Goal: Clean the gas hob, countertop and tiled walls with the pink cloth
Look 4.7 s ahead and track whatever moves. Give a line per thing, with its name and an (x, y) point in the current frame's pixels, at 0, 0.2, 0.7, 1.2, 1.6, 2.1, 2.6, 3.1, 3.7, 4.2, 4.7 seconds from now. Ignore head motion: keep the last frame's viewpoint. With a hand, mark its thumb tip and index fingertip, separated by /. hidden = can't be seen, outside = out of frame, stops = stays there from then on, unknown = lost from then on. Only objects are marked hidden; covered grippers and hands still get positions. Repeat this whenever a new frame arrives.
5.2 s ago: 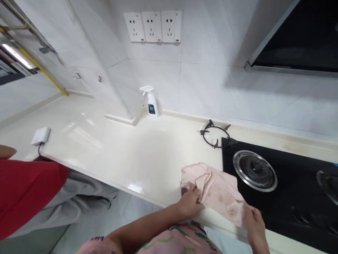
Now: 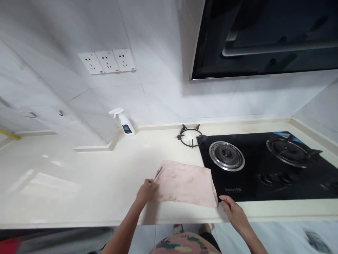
pink cloth: (185, 183) (185, 183) (200, 182) (198, 183) (198, 181) (164, 155) (168, 163) (171, 169) stops
black metal burner grate: (191, 137) (191, 137) (191, 137) (191, 137) (191, 137) (191, 137) (191, 137) (191, 137) (193, 135) (217, 149) (224, 154)
left hand: (156, 185)/(153, 183) (162, 175)/(159, 180) (205, 197)/(204, 191) (185, 184)/(183, 175) (193, 180)/(191, 181) (163, 154)/(163, 150) unknown
right hand: (222, 202)/(219, 198) (221, 207)/(216, 205) (225, 212)/(220, 209) (223, 206)/(220, 200) (216, 199)/(216, 196) (218, 203)/(216, 200) (210, 184)/(206, 184) (190, 145)/(191, 143) (199, 141)/(197, 142) (224, 152)/(223, 155) (234, 164)/(233, 165)

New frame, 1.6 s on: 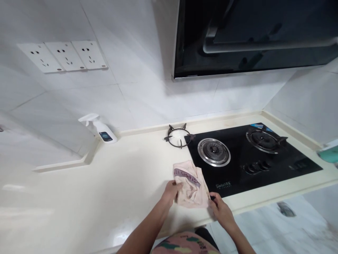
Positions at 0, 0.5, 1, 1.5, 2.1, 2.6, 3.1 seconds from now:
pink cloth: (191, 184) (153, 164) (158, 170) (162, 176) stops
black metal burner grate: (179, 137) (179, 137) (179, 137) (179, 137) (181, 136) (206, 147) (212, 151)
left hand: (185, 184)/(184, 185) (152, 162)/(150, 158) unknown
right hand: (210, 200)/(209, 196) (212, 204)/(210, 200) (203, 185)/(199, 185) (180, 147)/(180, 145) (188, 141)/(186, 143) (212, 151)/(212, 152) (222, 160)/(221, 161)

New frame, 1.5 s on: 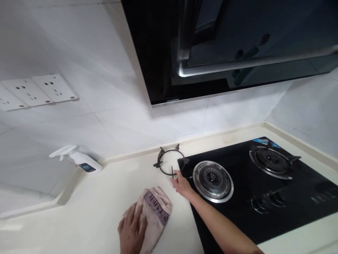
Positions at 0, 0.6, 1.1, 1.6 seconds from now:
black metal burner grate: (172, 162) (174, 161) (203, 175) (211, 177)
right hand: (171, 178)/(173, 173) (181, 169)/(179, 169) (210, 182)/(211, 183) (224, 193)/(223, 192)

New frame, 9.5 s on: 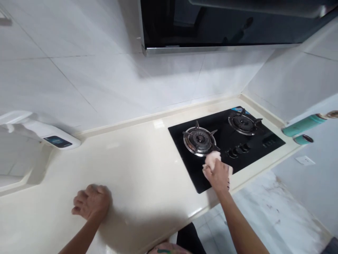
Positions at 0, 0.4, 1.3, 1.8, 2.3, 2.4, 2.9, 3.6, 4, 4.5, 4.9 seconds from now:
pink cloth: (215, 166) (168, 188) (209, 196) (225, 180) (163, 203) (167, 200) (182, 190) (163, 141) (138, 136) (98, 170) (152, 131)
left hand: (98, 186)/(92, 188) (97, 187)/(94, 189) (97, 187)/(94, 188) (99, 187)/(94, 188) (99, 189)/(94, 187) (97, 191)/(91, 187) (85, 202)/(81, 196) (84, 205)/(80, 200) stops
right hand: (207, 166)/(213, 160) (174, 191)/(171, 178) (217, 199)/(215, 188) (220, 185)/(225, 182) (167, 199)/(167, 190) (176, 194)/(176, 184) (176, 200)/(184, 187) (157, 146)/(161, 137) (129, 139)/(135, 133) (95, 179)/(92, 170) (150, 136)/(152, 130)

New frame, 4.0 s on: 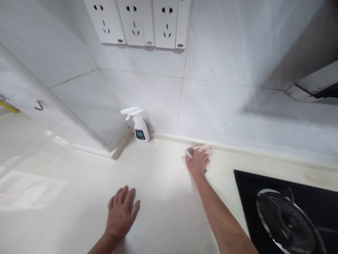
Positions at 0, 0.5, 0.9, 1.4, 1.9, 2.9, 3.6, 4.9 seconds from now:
pink cloth: (198, 156) (155, 172) (214, 158) (175, 249) (223, 171) (226, 195) (148, 160) (172, 233)
right hand: (188, 155)/(195, 151) (151, 180)/(151, 169) (210, 163)/(213, 157) outside/(173, 250) (217, 199)/(221, 191) (220, 197)/(225, 188) (140, 167)/(141, 158) (226, 245)/(220, 227)

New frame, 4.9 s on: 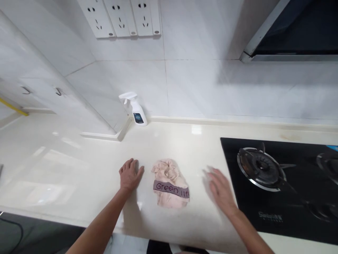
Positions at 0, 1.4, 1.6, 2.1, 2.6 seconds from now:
pink cloth: (171, 184) (219, 193) (225, 224) (153, 189) (159, 157)
left hand: (141, 168)/(138, 162) (236, 218)/(235, 197) outside/(249, 251) (154, 200)/(156, 187) (171, 155)/(167, 147)
right hand: (210, 184)/(207, 176) (262, 199)/(273, 198) stops

